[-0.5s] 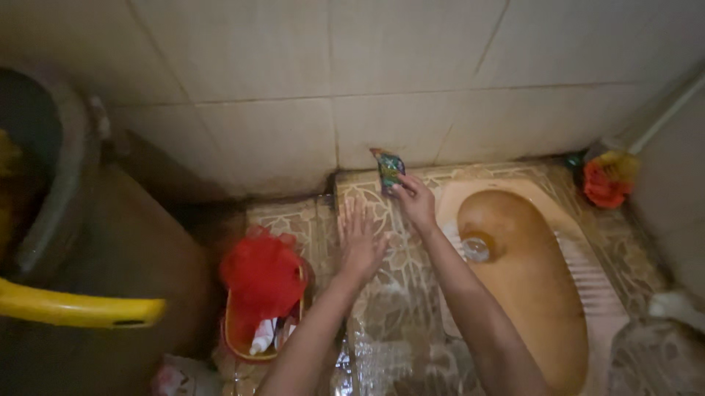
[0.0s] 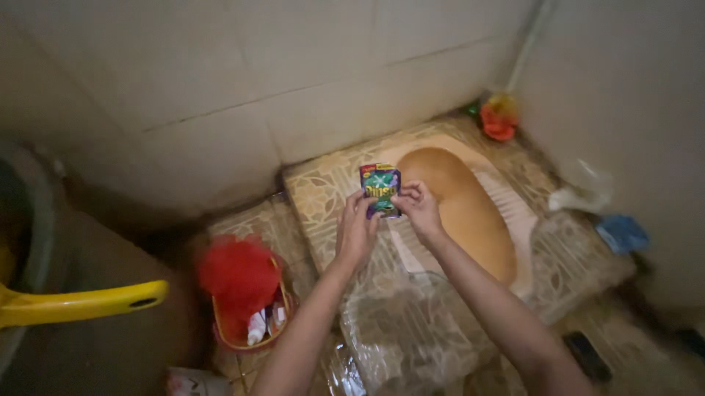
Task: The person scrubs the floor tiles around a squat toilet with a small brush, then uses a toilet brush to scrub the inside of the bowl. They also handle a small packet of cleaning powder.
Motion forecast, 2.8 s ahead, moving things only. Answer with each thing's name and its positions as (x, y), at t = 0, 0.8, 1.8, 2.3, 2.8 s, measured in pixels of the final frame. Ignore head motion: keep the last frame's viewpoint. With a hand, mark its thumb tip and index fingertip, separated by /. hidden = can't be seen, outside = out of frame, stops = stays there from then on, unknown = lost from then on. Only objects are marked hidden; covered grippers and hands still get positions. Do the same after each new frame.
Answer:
green and purple detergent packet: (381, 191) (530, 312) outside outside outside
left hand: (379, 216)/(374, 198) (522, 314)/(531, 305) outside outside outside
right hand: (396, 199)/(402, 187) (527, 316)/(527, 305) outside outside outside

